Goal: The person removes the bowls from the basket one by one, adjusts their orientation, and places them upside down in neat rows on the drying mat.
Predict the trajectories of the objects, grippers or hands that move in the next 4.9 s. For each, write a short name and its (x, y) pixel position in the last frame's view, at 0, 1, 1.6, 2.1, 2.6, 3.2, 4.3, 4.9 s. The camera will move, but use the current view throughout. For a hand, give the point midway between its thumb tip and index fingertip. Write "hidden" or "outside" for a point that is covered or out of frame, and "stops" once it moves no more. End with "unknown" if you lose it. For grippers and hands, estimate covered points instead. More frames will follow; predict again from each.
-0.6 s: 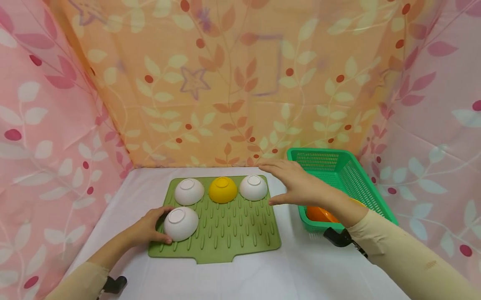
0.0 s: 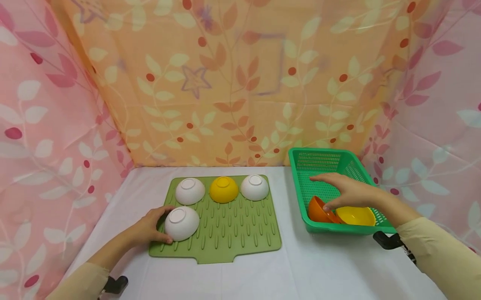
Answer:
orange plastic bowl: (322, 212) (320, 211) (319, 195) (315, 188) (289, 206) (265, 226) (256, 228) (252, 229)
right hand: (316, 194) (323, 211) (319, 196) (311, 190) (285, 208) (260, 229) (252, 231) (249, 231)

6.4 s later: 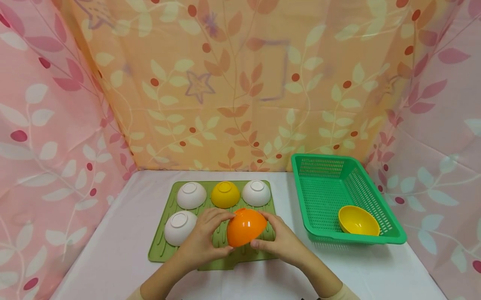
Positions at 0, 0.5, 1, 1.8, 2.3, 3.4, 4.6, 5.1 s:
orange plastic bowl: (246, 227) (248, 224) (245, 230) (230, 223) (224, 220) (222, 225) stops
left hand: (234, 236) (233, 229) (232, 229) (221, 223) (215, 221) (213, 225) (222, 220) (221, 220)
right hand: (252, 228) (253, 224) (252, 228) (239, 224) (231, 221) (227, 225) (228, 226) (240, 223)

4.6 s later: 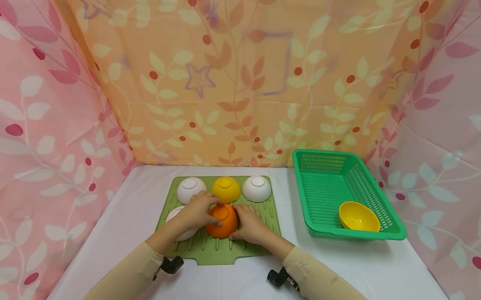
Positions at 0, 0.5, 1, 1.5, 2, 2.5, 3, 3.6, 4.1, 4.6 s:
yellow plastic bowl: (359, 217) (359, 217) (359, 217) (359, 217) (359, 217) (359, 217) (361, 216) (359, 216) (358, 218) (354, 207)
right hand: (229, 222) (240, 219) (273, 215) (314, 206) (346, 207) (355, 216) (355, 217) (352, 217) (351, 218) (345, 203)

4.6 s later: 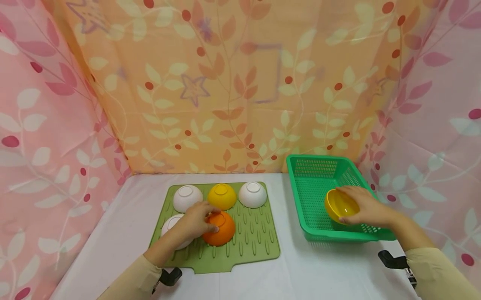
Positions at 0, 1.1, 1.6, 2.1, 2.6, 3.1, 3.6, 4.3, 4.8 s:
yellow plastic bowl: (342, 206) (283, 212) (260, 223) (258, 224) (259, 222) (260, 217) (255, 219) (248, 225) (244, 226)
left hand: (218, 223) (218, 222) (217, 222) (216, 222) (217, 221) (225, 220) (237, 227) (242, 228) (241, 229)
right hand: (339, 206) (278, 212) (257, 225) (255, 227) (254, 225) (256, 221) (252, 224) (245, 231) (245, 231)

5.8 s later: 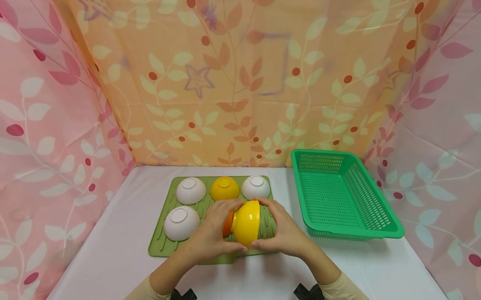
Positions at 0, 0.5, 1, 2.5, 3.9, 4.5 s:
yellow plastic bowl: (247, 223) (250, 218) (249, 217) (254, 211) (259, 215) (259, 216)
left hand: (245, 228) (244, 222) (243, 221) (248, 212) (253, 216) (253, 218)
right hand: (252, 222) (256, 214) (256, 214) (260, 212) (265, 213) (265, 216)

